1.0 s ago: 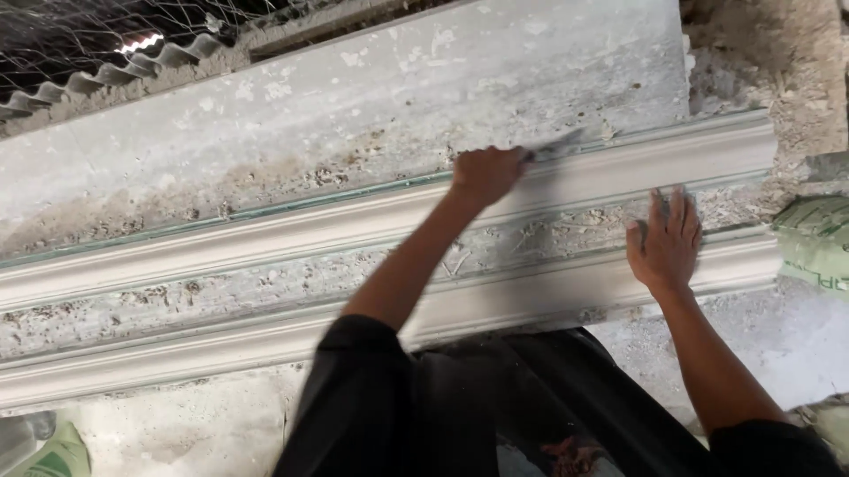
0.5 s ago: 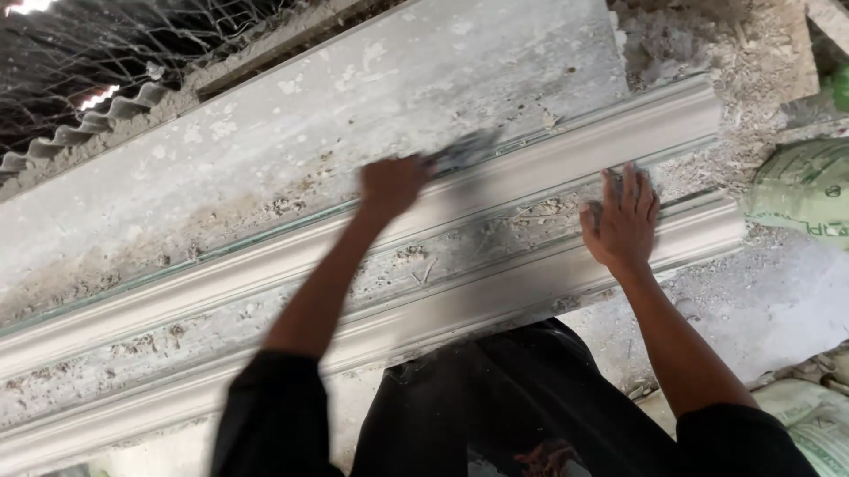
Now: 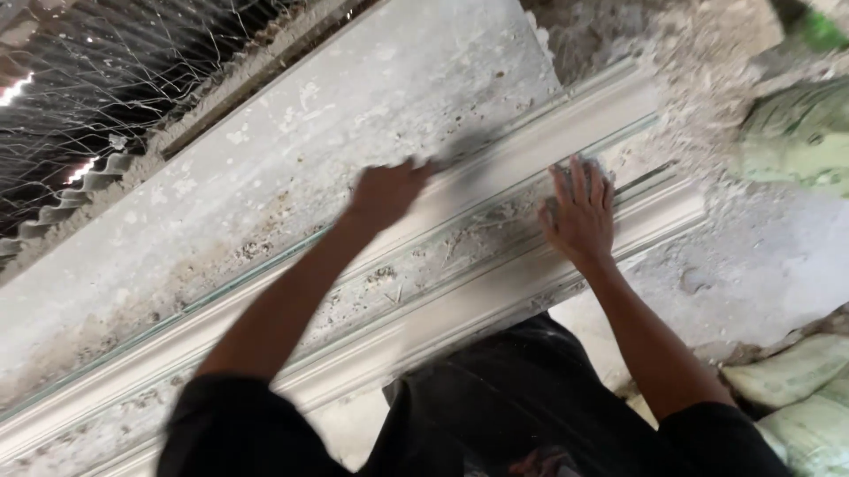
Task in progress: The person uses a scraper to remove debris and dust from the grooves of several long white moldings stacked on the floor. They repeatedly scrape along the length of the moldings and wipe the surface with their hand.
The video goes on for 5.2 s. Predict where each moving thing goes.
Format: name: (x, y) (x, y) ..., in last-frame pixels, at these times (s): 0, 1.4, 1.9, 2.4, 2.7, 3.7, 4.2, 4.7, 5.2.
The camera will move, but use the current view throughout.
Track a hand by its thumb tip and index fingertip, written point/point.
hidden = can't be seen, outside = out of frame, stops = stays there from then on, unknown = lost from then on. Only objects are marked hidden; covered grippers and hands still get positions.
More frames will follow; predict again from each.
metal hand scraper: (454, 154) (659, 67) (465, 141) (582, 92) (563, 106) (669, 76) (549, 40) (593, 28) (658, 41)
left hand: (422, 180)/(430, 160) (613, 84)/(602, 91) (442, 166)/(437, 156) (563, 111)/(543, 113) (544, 132)/(529, 126) (654, 81)/(623, 93) (532, 49)/(492, 62) (547, 58)/(572, 36) (624, 55)/(612, 54)
right hand: (543, 204)/(553, 169) (559, 195)/(574, 162) (556, 197)/(573, 165) (561, 205)/(577, 168) (559, 203)/(579, 166) (573, 207)/(588, 171) (578, 214)/(595, 176) (582, 209)/(599, 174) (586, 209)/(606, 174)

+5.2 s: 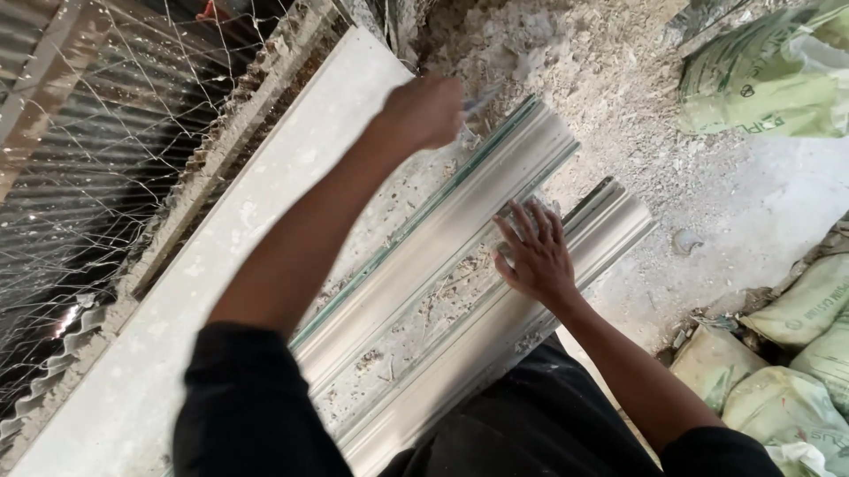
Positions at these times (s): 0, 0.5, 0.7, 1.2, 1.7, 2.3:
metal hand scraper: (474, 103) (425, 71) (407, 59) (374, 231) (398, 204) (373, 222)
left hand: (452, 125)/(442, 128) (436, 104)/(434, 103) (376, 85)/(415, 78) (364, 265)/(358, 248) (384, 227)/(378, 228) (357, 251)/(353, 244)
right hand: (495, 254)/(498, 217) (491, 253)/(494, 215) (491, 252)/(493, 214) (480, 245)/(480, 211) (475, 243)/(473, 209) (476, 239)/(475, 203)

